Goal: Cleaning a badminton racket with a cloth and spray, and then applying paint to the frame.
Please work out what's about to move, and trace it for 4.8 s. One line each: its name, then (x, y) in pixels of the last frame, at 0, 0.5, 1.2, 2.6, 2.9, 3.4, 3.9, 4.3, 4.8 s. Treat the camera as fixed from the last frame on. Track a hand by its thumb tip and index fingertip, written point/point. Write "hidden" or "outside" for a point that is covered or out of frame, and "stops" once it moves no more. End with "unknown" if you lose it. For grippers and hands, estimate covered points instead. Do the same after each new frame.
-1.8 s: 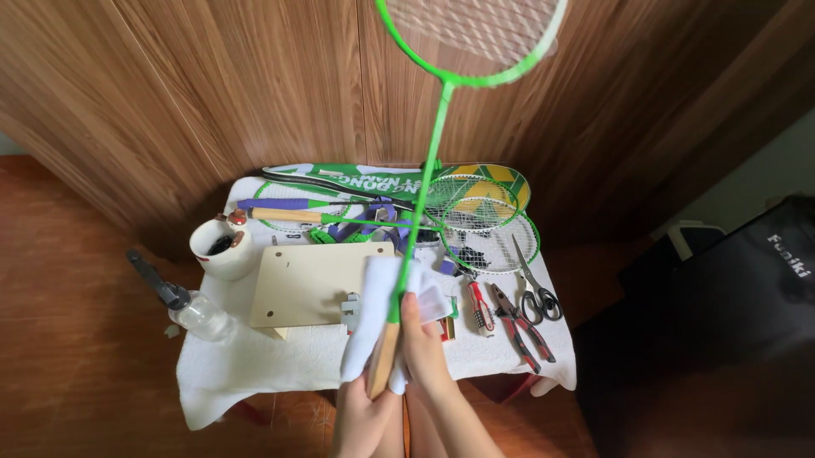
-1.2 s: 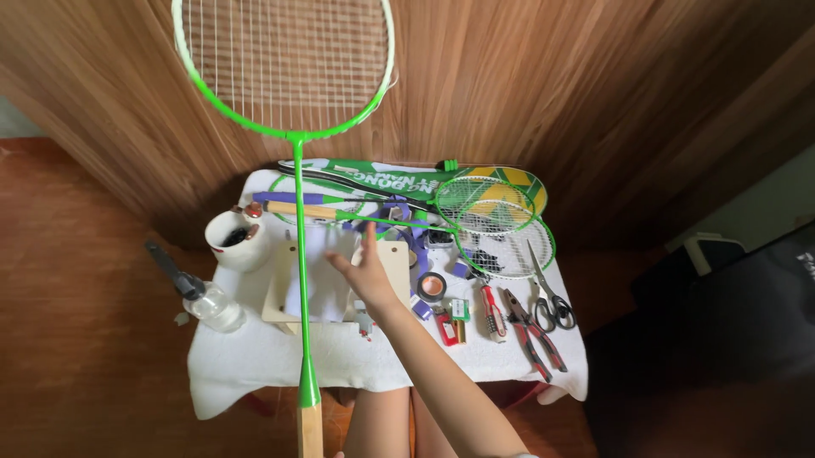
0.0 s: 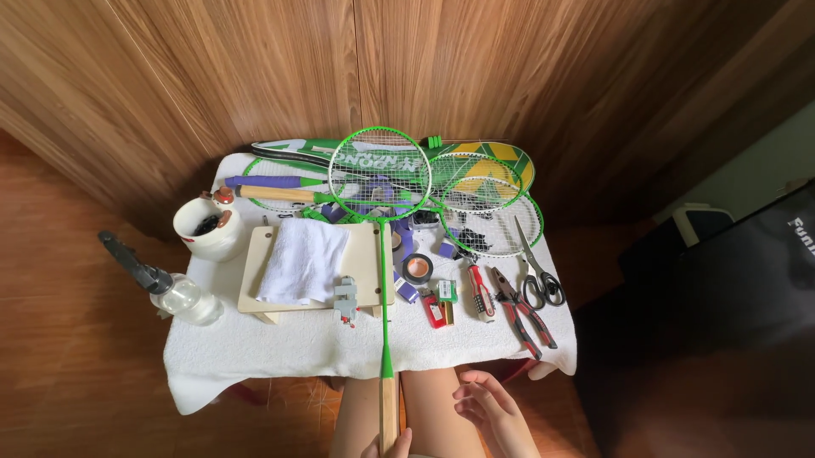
small green paint bottle: (447, 290) (447, 290) (435, 329) (409, 283) stops
gold bottle cap with brush: (450, 312) (450, 312) (463, 322) (434, 262) (432, 250) (434, 241) (459, 208) (449, 217) (453, 211)
left hand: (407, 428)/(398, 420) (413, 447)/(401, 433) (385, 413)/(352, 370) (417, 300)/(392, 268) (416, 296)/(389, 262) (421, 288)/(395, 260) stops
right hand: (476, 385)/(465, 381) (457, 334)/(469, 322) (471, 313)/(466, 328) (448, 273)/(430, 256) (442, 276)/(430, 247) (433, 256)/(428, 234) (455, 209)/(450, 201) (445, 219)/(439, 211) (446, 216)/(440, 207)

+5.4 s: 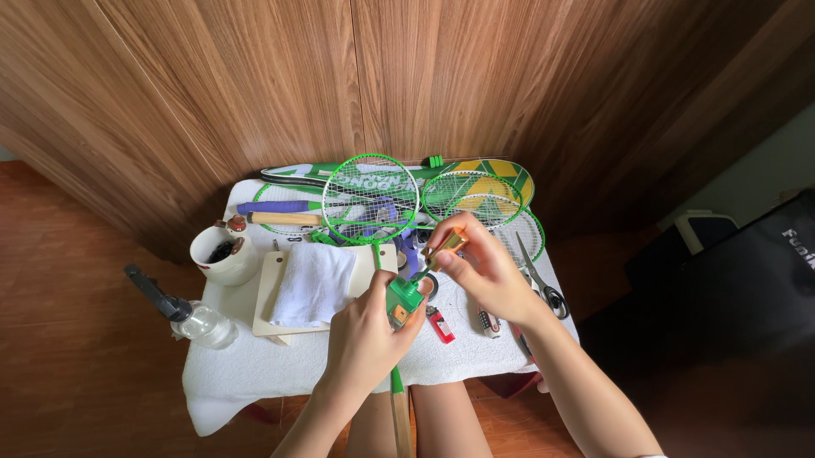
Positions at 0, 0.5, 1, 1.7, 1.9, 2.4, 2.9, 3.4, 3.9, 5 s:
green and white badminton racket with wooden handle: (377, 257) (377, 257) (377, 257) (377, 257) (377, 257) (378, 250) (424, 244) (405, 251) stops
small green paint bottle: (404, 300) (352, 264) (359, 277) stops
gold bottle cap with brush: (446, 249) (480, 265) (511, 304) (550, 333) (550, 334) (543, 340) (530, 302) (457, 283) (451, 280) (452, 278)
left hand: (423, 302)/(399, 282) (373, 273)/(357, 261) (373, 287)/(356, 274) (347, 337)/(351, 310) (359, 370)/(355, 362) (396, 332)/(401, 339) (420, 381)/(432, 392) (410, 394)/(419, 398) (411, 415)/(406, 386) (399, 391)/(415, 410)
right hand: (441, 256)/(437, 246) (485, 257)/(479, 252) (516, 299)/(508, 299) (560, 327)/(547, 327) (558, 327)/(547, 327) (550, 336)/(539, 334) (531, 306)/(527, 297) (461, 283)/(457, 274) (453, 277)/(450, 274) (452, 277)/(449, 272)

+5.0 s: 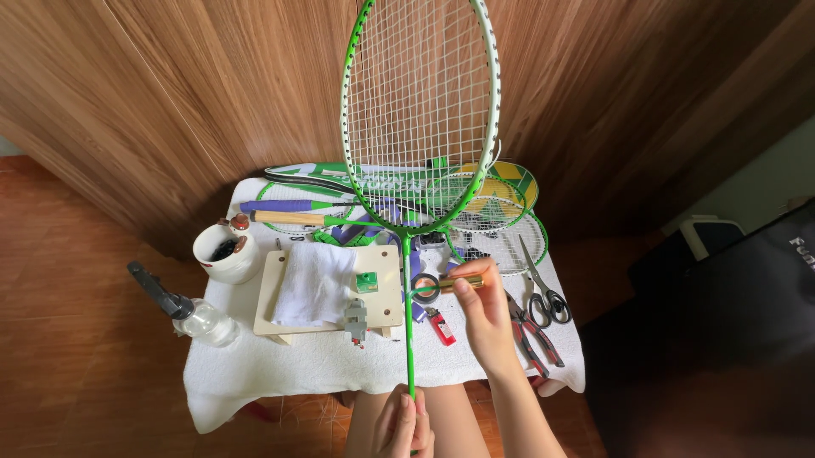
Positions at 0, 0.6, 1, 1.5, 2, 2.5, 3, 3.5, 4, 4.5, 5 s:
green and white badminton racket with wooden handle: (406, 257) (405, 257) (406, 257) (405, 258) (405, 258) (407, 257) (405, 258) (395, 257) (387, 256) (400, 259) (405, 260)
right hand: (459, 282)/(456, 276) (464, 278)/(461, 273) (453, 286)/(453, 281) (456, 286)/(455, 281) (453, 296)/(456, 286) (458, 288)/(461, 278) (459, 288)/(460, 280) (474, 279)/(476, 270) (455, 285)/(458, 274) (457, 280)/(459, 267) (461, 284)/(466, 272)

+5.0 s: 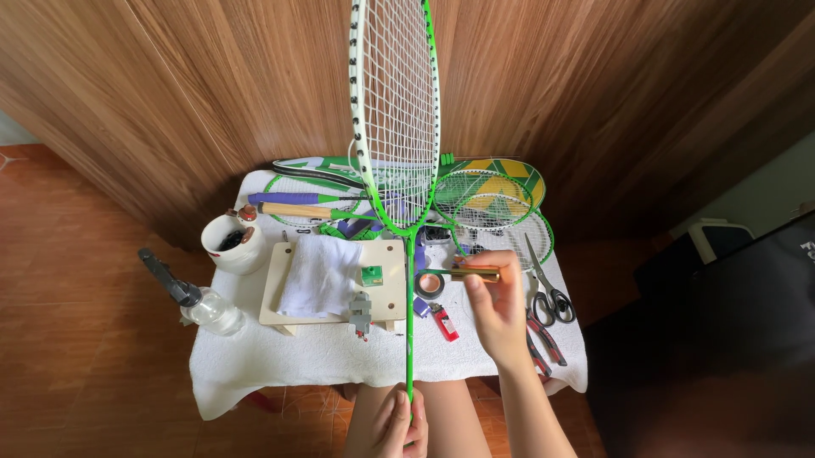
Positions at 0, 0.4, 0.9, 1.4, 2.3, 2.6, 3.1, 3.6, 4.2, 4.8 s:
gold bottle cap with brush: (472, 274) (475, 290) (486, 283) (437, 288) (456, 308) (446, 302) (466, 283) (465, 285) (469, 302) (477, 300)
left hand: (398, 394)/(416, 412) (401, 398)/(424, 415) (403, 392)/(425, 402) (401, 387)/(420, 393) (408, 392)/(426, 399) (407, 393)/(426, 399) (410, 395)/(427, 400) (412, 397)/(427, 401) (416, 400)/(431, 403) (417, 400)/(432, 405)
right hand: (467, 280)/(472, 268) (468, 292)/(474, 280) (478, 289)/(488, 276) (437, 304)/(447, 299) (447, 313)/(459, 304) (442, 308)/(453, 299) (467, 282)/(468, 276) (468, 281)/(467, 278) (467, 300)/(474, 295) (477, 297)/(482, 294)

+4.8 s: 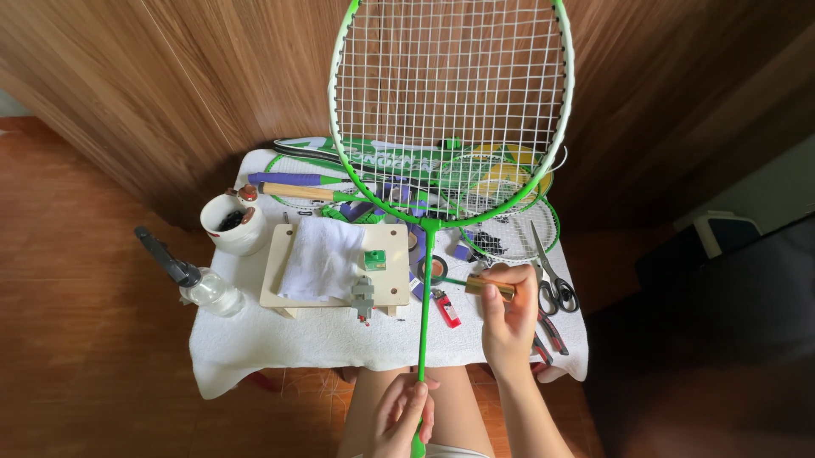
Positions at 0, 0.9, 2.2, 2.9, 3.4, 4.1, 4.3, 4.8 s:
gold bottle cap with brush: (486, 288) (487, 297) (491, 266) (477, 268) (467, 265) (488, 260) (483, 262) (489, 272)
right hand: (487, 285)/(492, 281) (493, 294)/(491, 287) (494, 260)/(491, 258) (474, 278)/(484, 267) (465, 276)/(472, 267) (492, 258)/(486, 252) (489, 260)/(485, 255) (494, 266)/(493, 266)

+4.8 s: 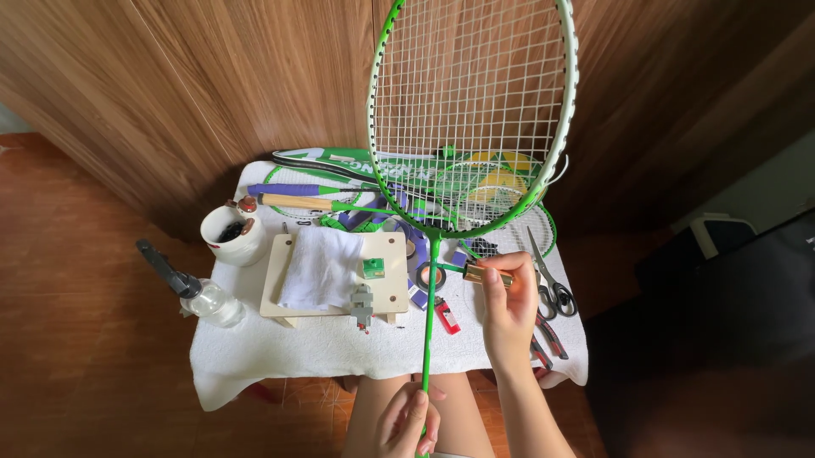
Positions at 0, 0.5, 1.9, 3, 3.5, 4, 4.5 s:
gold bottle cap with brush: (485, 275) (492, 278) (481, 281) (488, 285) (487, 288) (492, 294) (488, 285)
right hand: (489, 269)/(489, 269) (497, 269)/(493, 273) (491, 274)/(484, 279) (496, 280)/(493, 279) stops

